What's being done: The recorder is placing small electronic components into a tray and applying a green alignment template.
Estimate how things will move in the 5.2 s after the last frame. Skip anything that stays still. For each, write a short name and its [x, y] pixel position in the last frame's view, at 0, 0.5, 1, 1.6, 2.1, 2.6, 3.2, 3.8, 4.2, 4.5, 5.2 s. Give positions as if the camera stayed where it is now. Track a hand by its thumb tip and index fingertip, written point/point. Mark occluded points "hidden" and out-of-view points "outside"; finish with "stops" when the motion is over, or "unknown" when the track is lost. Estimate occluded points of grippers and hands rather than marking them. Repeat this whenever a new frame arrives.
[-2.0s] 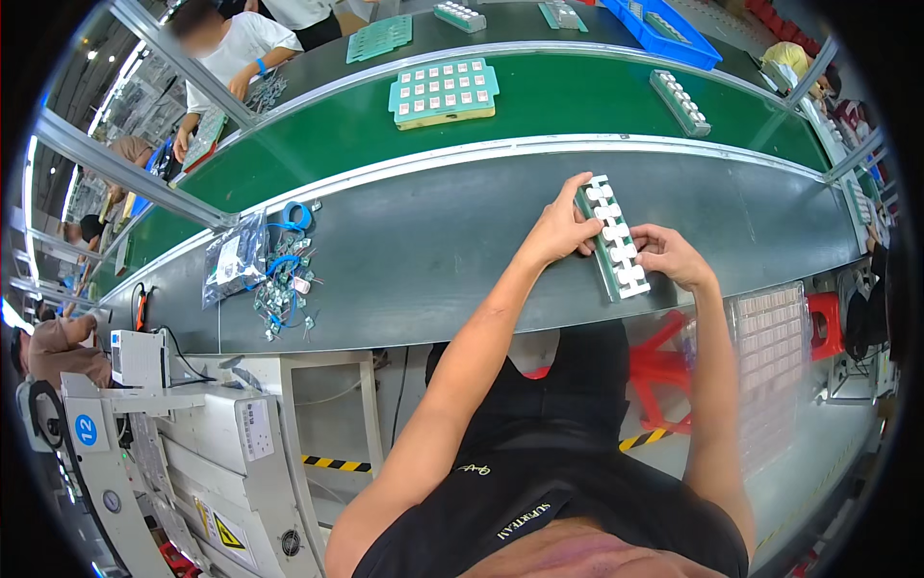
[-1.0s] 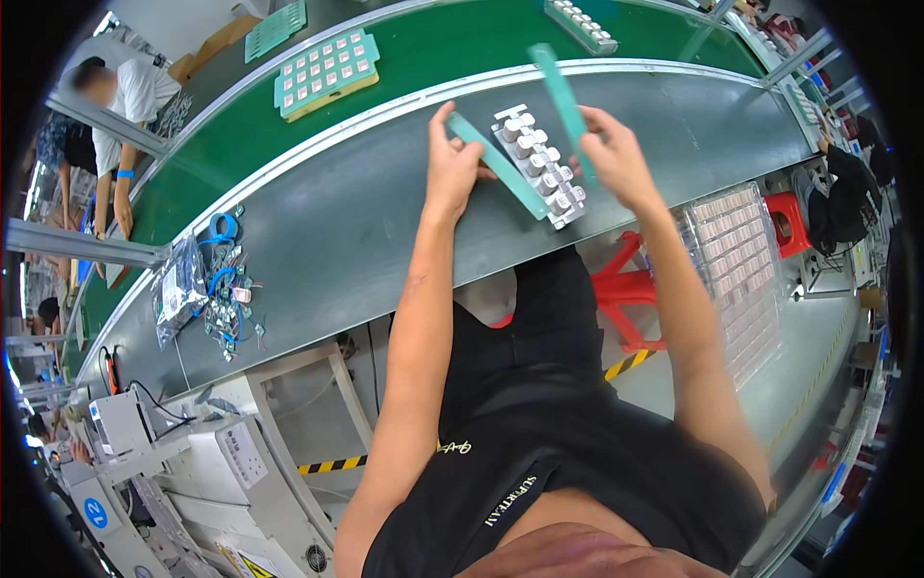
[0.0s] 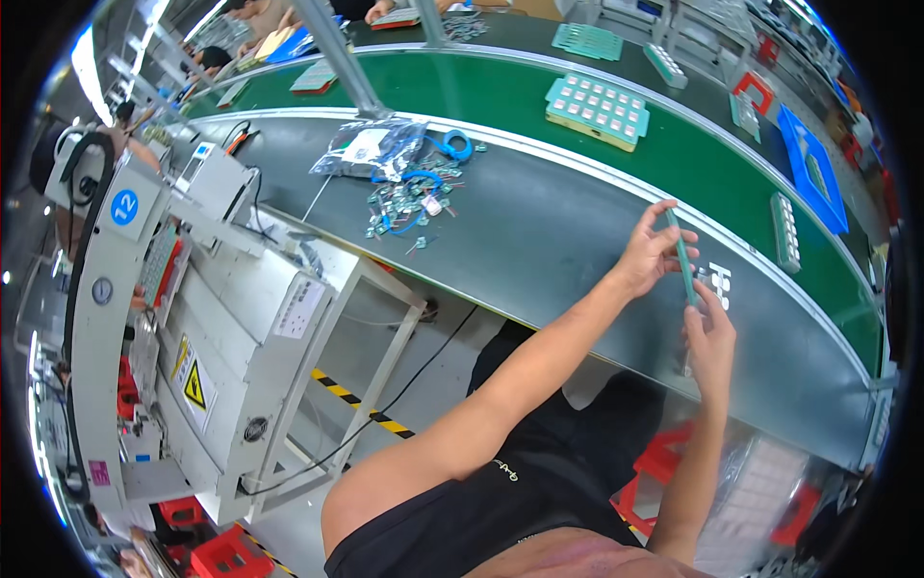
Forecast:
green strip: [680, 257] [688, 265] [691, 273] [695, 276] [693, 271] [692, 272] [693, 271] [728, 279] [817, 338] [825, 333] [821, 342]
green strip: [684, 257] [691, 264] [695, 273] [699, 276] [696, 270] [695, 272] [696, 270] [730, 278] [819, 338] [827, 333] [823, 342]
left hand: [675, 227]/[671, 203] [679, 229]/[678, 207] [669, 220]/[669, 201] [677, 229]/[671, 201] [669, 219]/[660, 194] [663, 215]/[658, 196] [669, 220]/[662, 195] [667, 221]/[670, 200] [658, 225]/[662, 218] [660, 240]/[664, 229] [656, 218]/[662, 210]
right hand: [691, 310]/[693, 284] [698, 319]/[705, 294] [694, 319]/[700, 295] [698, 318]/[713, 288] [702, 328]/[709, 307] [701, 331]/[707, 305] [707, 330]/[709, 310] [730, 322]/[735, 301] [811, 358]/[817, 353] [819, 351]/[823, 350] [785, 326]/[792, 323]

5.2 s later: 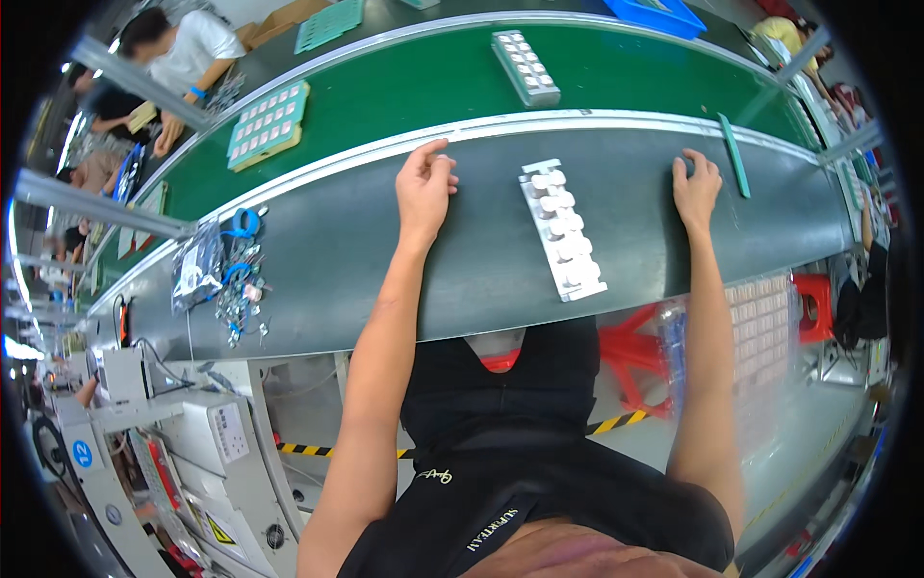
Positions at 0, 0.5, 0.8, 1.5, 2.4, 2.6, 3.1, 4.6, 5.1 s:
metal component fixture: [562, 231] [562, 231] [562, 231] [562, 231] [553, 219] [565, 221] [619, 203] [613, 215] [613, 215]
metal component fixture: [525, 68] [501, 66] [493, 62] [681, 133] [683, 166] stops
green strip: [511, 72] [488, 72] [481, 63] [669, 133] [668, 168] stops
pale yellow slotted tray: hidden hidden hidden hidden [273, 44] [273, 44] [335, 48] [470, 271] [468, 268]
small silver-white component: [573, 275] [573, 275] [573, 275] [573, 275] [573, 275] [573, 275] [573, 275] [573, 275] [616, 249]
small silver-white component: [593, 270] [593, 270] [593, 270] [593, 270] [593, 270] [593, 270] [593, 270] [593, 270] [640, 241]
left hand: [442, 158]/[447, 143] [444, 162]/[449, 150] [448, 161]/[453, 148] [449, 155]/[455, 141] [426, 158]/[433, 143] [404, 161]/[408, 144] [328, 76]/[339, 68] [451, 326]/[428, 288] [618, 262]/[607, 246]
right hand: [679, 160]/[685, 151] [500, 81]/[530, 53] [502, 82]/[517, 49] [680, 151]/[710, 127] [556, 263]/[586, 204] [586, 256]/[608, 205] [641, 237]/[660, 198] [526, 277]/[552, 225] [638, 246]/[635, 234]

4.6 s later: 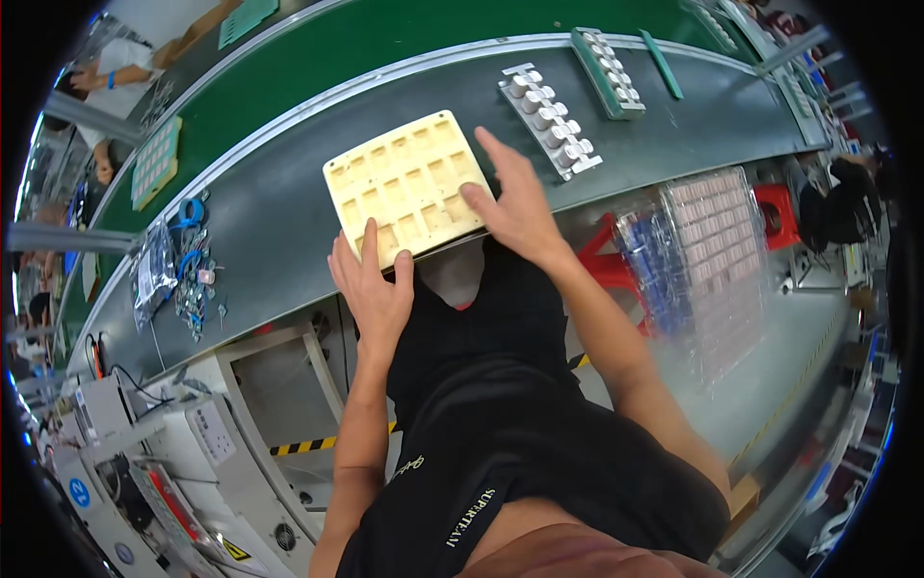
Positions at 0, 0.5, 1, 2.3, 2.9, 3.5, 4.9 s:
small silver-white component: [567, 156] [555, 153] [549, 153] [349, 170] [342, 176] [334, 179] hidden
small silver-white component: [586, 146] [580, 147] [597, 138] [368, 156] [365, 163] [360, 169] [360, 169]
small silver-white component: [554, 136] [554, 136] [554, 136] [554, 136] [554, 136] [554, 136] [387, 153]
small silver-white component: [573, 127] [573, 127] [573, 127] [573, 127] [573, 127] [564, 124] [405, 147]
left hand: [403, 258]/[374, 223] [559, 163]/[545, 152] [558, 156]/[540, 150] [338, 168]/[339, 160] [328, 177]/[336, 166] [326, 173]/[329, 158] [380, 144]/[381, 141]
right hand: [468, 188]/[484, 135] [577, 150]/[573, 142] [604, 131]/[597, 129] [364, 148]/[365, 145] [372, 169]/[352, 149] [548, 121]/[546, 103] [403, 135]/[406, 131]

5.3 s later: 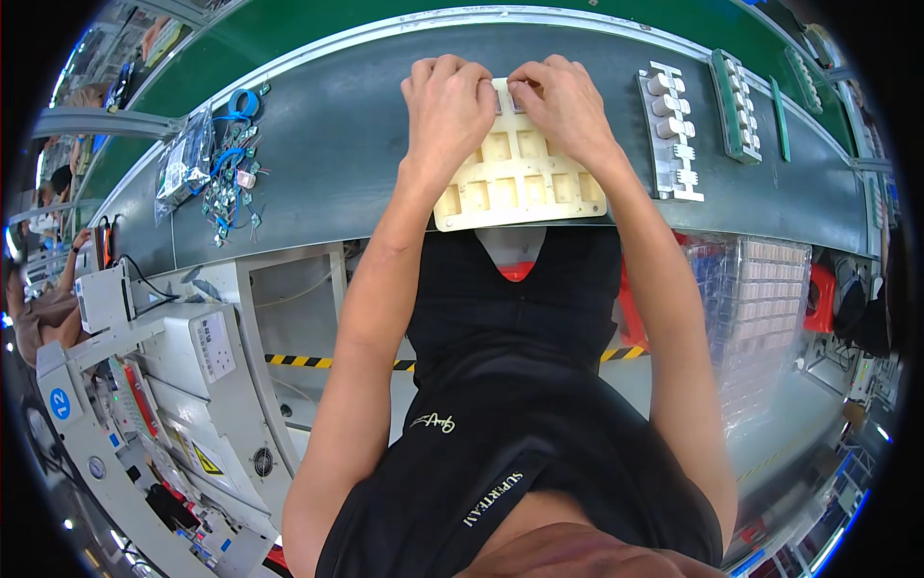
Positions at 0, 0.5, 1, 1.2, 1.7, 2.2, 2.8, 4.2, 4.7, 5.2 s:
small silver-white component: [666, 127] [666, 127] [658, 106] [571, 80] [543, 99] stops
small silver-white component: [689, 129] [689, 129] [695, 110] [606, 93] [569, 99] stops
small silver-white component: [663, 105] [663, 105] [663, 105] [663, 105] [663, 105] [663, 105] [663, 105] [663, 105] [661, 101] [559, 113]
small silver-white component: [684, 105] [684, 105] [684, 105] [684, 105] [684, 105] [684, 105] [684, 105] [684, 105] [682, 105] [710, 100]
left hand: [484, 86]/[485, 83] [624, 113]/[620, 102] [648, 110]/[640, 97] [568, 80]/[566, 68] [539, 77]/[539, 75] [549, 75]/[542, 75] [542, 79]/[534, 81] [561, 108]/[555, 87] [651, 113]/[645, 90] [651, 98]/[643, 86]
right hand: [523, 84]/[520, 81] [692, 117]/[690, 115] [697, 107]/[701, 103] [615, 87]/[614, 78] [587, 86]/[583, 76] [701, 108]/[699, 103] [692, 105]/[687, 100] [689, 110]/[681, 101] [670, 106]/[667, 104] [713, 100]/[707, 99]

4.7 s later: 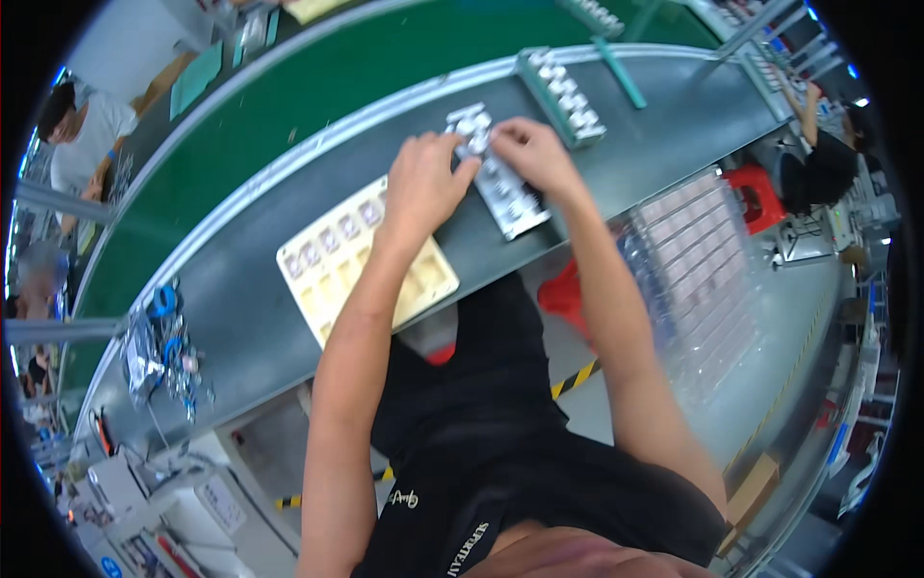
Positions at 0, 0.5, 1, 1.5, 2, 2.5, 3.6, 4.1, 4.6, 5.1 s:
small silver-white component: [468, 149] [373, 227] [296, 305] [304, 307] stops
small silver-white component: [491, 137] [509, 117] [333, 284] [333, 283] [332, 284] [331, 283] [325, 289] stops
small silver-white component: [463, 129] [463, 129] [463, 129] [463, 129] [463, 129] [463, 129] [468, 124] [297, 224] [353, 266] [352, 272]
small silver-white component: [482, 120] [482, 120] [482, 120] [482, 120] [482, 120] [482, 120] [491, 115] [447, 128] [371, 259] [369, 261]
left hand: [469, 163]/[456, 143] [467, 146]/[458, 137] [298, 283]/[302, 271] [319, 298]/[309, 280] [322, 303]/[310, 282] [321, 305]/[304, 280] [468, 124]/[456, 120] [298, 226]/[304, 208] [350, 258]/[350, 249] [359, 280]/[349, 260]
right hand: [492, 139]/[493, 137] [523, 108]/[523, 109] [344, 262]/[334, 252] [337, 263]/[334, 255] [341, 287]/[330, 267] [341, 288]/[329, 267] [490, 115]/[492, 115] [460, 121]/[451, 111] [371, 242]/[370, 233] [379, 265]/[367, 242]

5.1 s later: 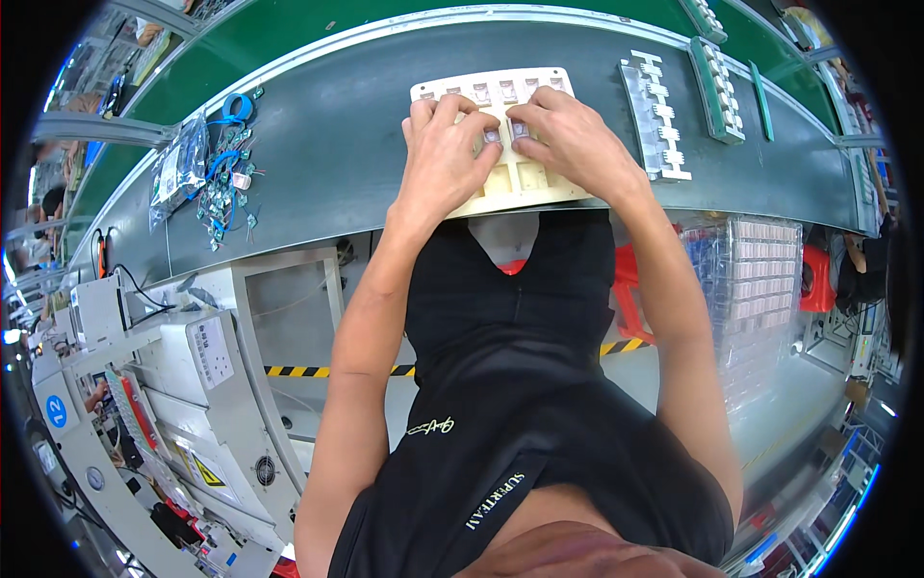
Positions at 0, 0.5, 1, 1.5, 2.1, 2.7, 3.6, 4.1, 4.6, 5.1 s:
metal component fixture: [653, 117] [653, 117] [653, 117] [650, 106] [769, 164] [761, 107] stops
metal component fixture: [718, 91] [718, 91] [718, 91] [718, 91] [718, 91] [718, 91] [676, 130] [675, 131] [673, 128] [691, 131]
green strip: [705, 92] [705, 92] [705, 92] [705, 92] [705, 92] [705, 92] [659, 124] [660, 125] [658, 119] [674, 110]
green strip: hidden hidden hidden hidden hidden hidden [691, 132] [689, 132] [695, 132] [719, 99]
left hand: [493, 147]/[490, 125] [492, 144]/[495, 122] [526, 141]/[532, 115] [584, 162]/[594, 147] [542, 176]/[554, 168] [584, 155]/[598, 143] [669, 156]/[651, 138] [672, 155]/[653, 137] [672, 149]/[653, 135] [682, 139]/[671, 127]
right hand: [522, 141]/[518, 116] [548, 142]/[545, 108] [735, 126]/[744, 123] [632, 136]/[662, 109] [754, 192]/[774, 181] [758, 109]/[769, 107] [698, 157]/[688, 143] [694, 155]/[684, 145] [700, 151]/[692, 142] [727, 154]/[724, 134]

